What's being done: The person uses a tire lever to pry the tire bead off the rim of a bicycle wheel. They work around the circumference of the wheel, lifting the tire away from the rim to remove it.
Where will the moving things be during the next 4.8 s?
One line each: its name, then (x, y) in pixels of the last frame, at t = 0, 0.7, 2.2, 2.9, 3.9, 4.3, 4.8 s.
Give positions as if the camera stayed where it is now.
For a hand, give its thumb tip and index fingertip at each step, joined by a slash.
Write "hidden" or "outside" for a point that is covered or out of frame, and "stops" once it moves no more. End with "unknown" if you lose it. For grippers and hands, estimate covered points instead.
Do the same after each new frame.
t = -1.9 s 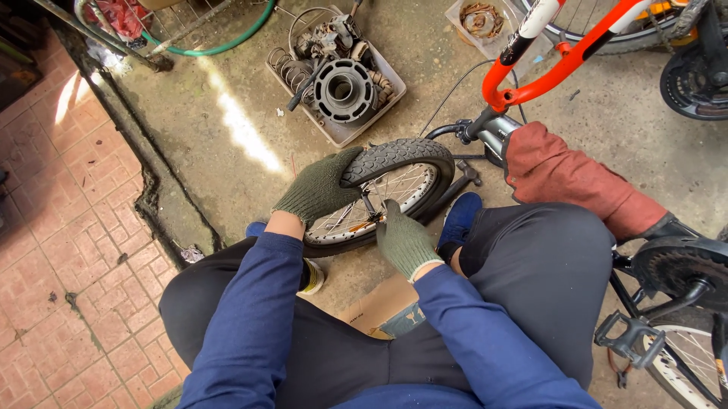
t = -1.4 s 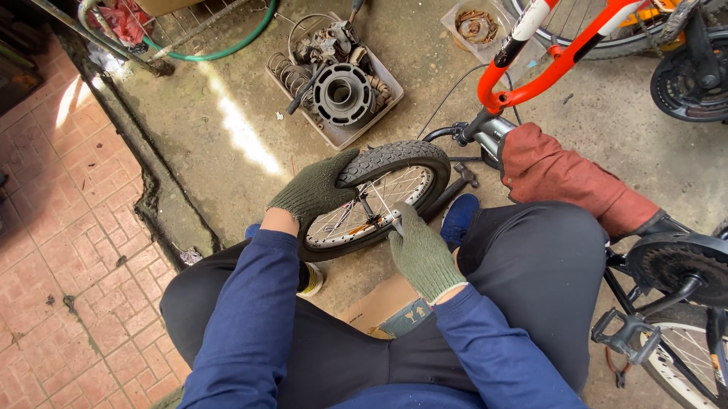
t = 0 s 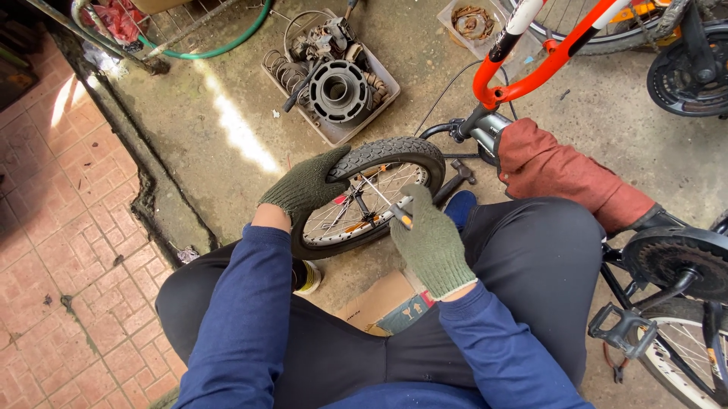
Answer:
screwdriver with gray and orange handle: (390, 206) (419, 169) (398, 131) (409, 159) (392, 203) (420, 208) (426, 202)
left hand: (346, 187)/(348, 151) (350, 190)/(357, 153) (352, 193)/(357, 157) (355, 189)/(355, 159) (354, 170)/(341, 156) (350, 177)/(337, 158) (349, 176)/(333, 156)
right hand: (393, 225)/(402, 195) (413, 158)/(426, 144) (388, 126)/(396, 121) (396, 162)/(419, 145) (401, 217)/(401, 201) (426, 226)/(428, 212) (427, 220)/(433, 208)

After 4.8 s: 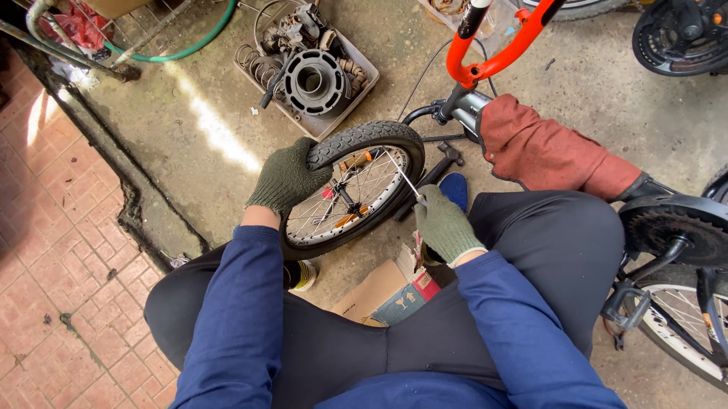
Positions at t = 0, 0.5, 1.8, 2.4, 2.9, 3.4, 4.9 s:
screwdriver with gray and orange handle: (413, 189) (377, 196) (409, 142) (413, 142) (429, 135) (410, 138) (394, 163)
left hand: (331, 170)/(313, 151) (330, 169)/(314, 152) (336, 175)/(326, 146) (338, 171)/(336, 139) (324, 185)/(344, 143) (345, 189)/(343, 150) (355, 171)/(356, 147)
right hand: (416, 207)/(420, 195) (371, 210)/(374, 202) (411, 134)/(432, 115) (417, 128)/(436, 113) (432, 130)/(447, 104) (411, 130)/(429, 106) (388, 167)/(384, 142)

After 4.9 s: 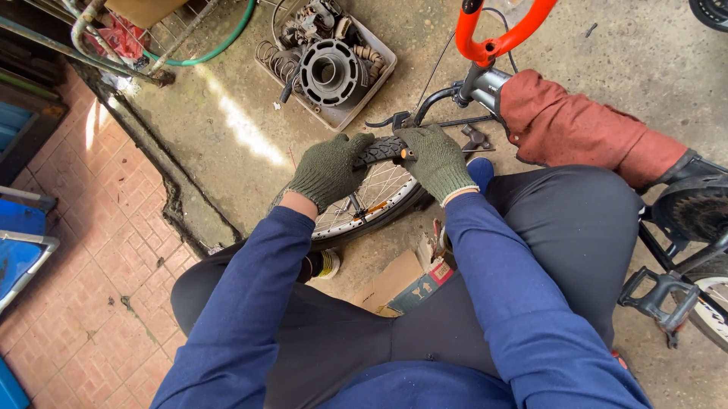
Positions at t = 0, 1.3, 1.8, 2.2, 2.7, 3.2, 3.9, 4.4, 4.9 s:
small bicycle wheel with black tire: (358, 191) (344, 191) (350, 188) (349, 186) (347, 184) (344, 185) stops
screwdriver with gray and orange handle: (406, 155) (413, 146) (403, 188) (409, 186) (385, 199) (397, 191) (374, 211) (366, 205) (387, 185)
left hand: (364, 166)/(364, 141) (329, 179)/(328, 141) (331, 168)/(328, 133) (328, 166)/(321, 133) stops
right hand: (400, 159)/(395, 133) (402, 156)/(403, 136) (406, 199)/(412, 186) (423, 193)/(421, 185) (393, 203)/(400, 197) (410, 202)/(412, 192) (369, 213)/(369, 219) (361, 212)/(361, 215) (378, 187)/(388, 172)

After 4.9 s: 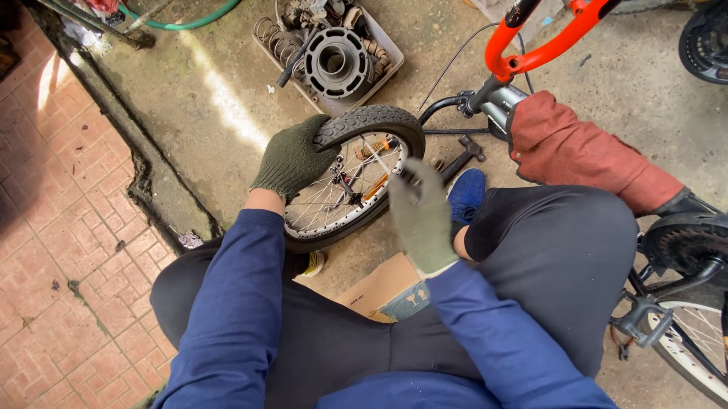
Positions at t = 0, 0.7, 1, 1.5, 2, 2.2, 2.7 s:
small bicycle wheel with black tire: (349, 178) (357, 182) (365, 184) (363, 187) (359, 185) (361, 182) (366, 178)
screwdriver with gray and orange handle: (400, 178) (428, 147) (475, 135) (412, 154) (406, 161) stops
left hand: (336, 150)/(328, 123) (349, 168)/(347, 127) (352, 168)/(349, 132) (363, 173)/(349, 145) (356, 170)/(352, 148) (357, 173)/(356, 141) (368, 153)/(364, 120)
right hand: (392, 180)/(401, 166) (429, 143)/(438, 132) (452, 133)/(461, 118) (407, 158)/(403, 129) (403, 168)/(393, 133) (404, 167)/(391, 130) (390, 162)/(392, 122)

